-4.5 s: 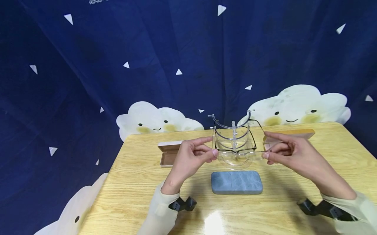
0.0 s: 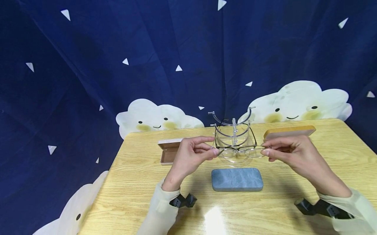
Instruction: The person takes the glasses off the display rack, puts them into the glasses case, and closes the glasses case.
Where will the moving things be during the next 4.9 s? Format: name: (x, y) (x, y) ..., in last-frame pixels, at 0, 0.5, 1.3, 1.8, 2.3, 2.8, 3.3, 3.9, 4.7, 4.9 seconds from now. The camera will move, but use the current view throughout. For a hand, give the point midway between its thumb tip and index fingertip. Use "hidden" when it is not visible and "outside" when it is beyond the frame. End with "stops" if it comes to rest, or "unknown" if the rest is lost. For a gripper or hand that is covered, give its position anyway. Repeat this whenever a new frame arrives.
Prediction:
thin metal-framed glasses: (240, 151) (240, 152) (240, 152) (240, 152) (240, 152) (242, 152) (239, 153) (224, 152) (195, 155) (186, 153)
left hand: (219, 145) (219, 145) (220, 147) (221, 150) (221, 151) (221, 153) (219, 153) (204, 153) (178, 157) (170, 155)
right hand: (264, 148) (264, 149) (264, 148) (263, 148) (264, 148) (264, 148) (262, 149) (248, 149) (214, 152) (206, 150)

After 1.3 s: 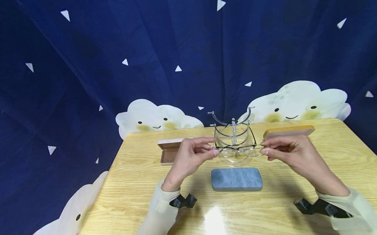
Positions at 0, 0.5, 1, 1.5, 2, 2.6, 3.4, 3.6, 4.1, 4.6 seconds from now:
thin metal-framed glasses: (239, 151) (239, 152) (240, 151) (241, 152) (238, 152) (224, 152) (195, 155) (186, 153) (178, 149) (175, 152)
left hand: (219, 147) (220, 149) (220, 151) (220, 153) (219, 153) (204, 153) (177, 157) (170, 155) (165, 150) (162, 151)
right hand: (263, 148) (263, 148) (263, 147) (263, 148) (262, 149) (247, 149) (214, 151) (205, 150) (196, 144) (192, 147)

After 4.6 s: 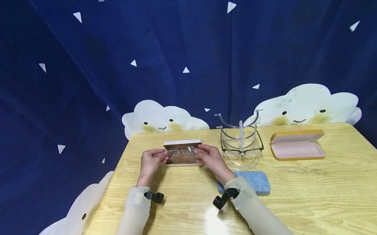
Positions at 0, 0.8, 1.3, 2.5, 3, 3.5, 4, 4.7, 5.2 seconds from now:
left hand: (168, 152) (171, 154) (171, 154) (166, 144) (168, 145) (168, 150) (168, 153) (168, 155) (169, 160)
right hand: (198, 149) (197, 154) (198, 152) (203, 141) (201, 143) (200, 149) (200, 152) (201, 155) (200, 158)

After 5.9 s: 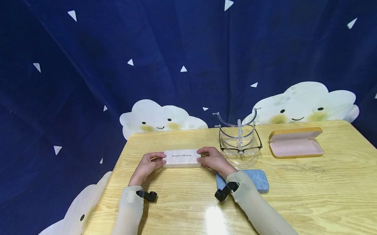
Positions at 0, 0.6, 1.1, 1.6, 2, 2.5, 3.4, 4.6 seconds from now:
left hand: (167, 160) (163, 151) (167, 147) (186, 148) (201, 144) (217, 138) (222, 145) (222, 144)
right hand: (198, 157) (198, 156) (203, 157) (219, 160) (240, 154) (263, 139) (260, 143) (259, 141)

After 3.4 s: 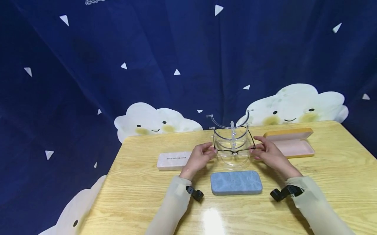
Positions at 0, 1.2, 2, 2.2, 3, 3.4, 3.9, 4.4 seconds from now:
left hand: (216, 147) (217, 146) (213, 147) (213, 147) (211, 145) (211, 145) (211, 140) (210, 140)
right hand: (253, 144) (252, 143) (254, 143) (254, 143) (259, 144) (264, 145) (263, 141) (262, 140)

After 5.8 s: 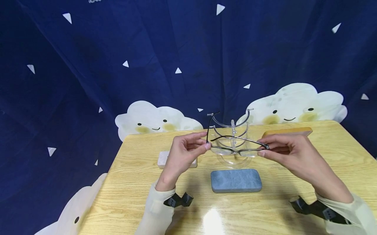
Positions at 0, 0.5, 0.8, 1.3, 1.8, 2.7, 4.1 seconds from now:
black-framed glasses: (237, 152) (237, 150) (236, 148) (236, 147) (236, 148) (236, 148) (259, 148)
left hand: (210, 140) (210, 139) (209, 138) (210, 138) (210, 138) (213, 142) (235, 150)
right hand: (259, 148) (261, 146) (261, 142) (261, 142) (262, 143) (263, 142) (280, 140)

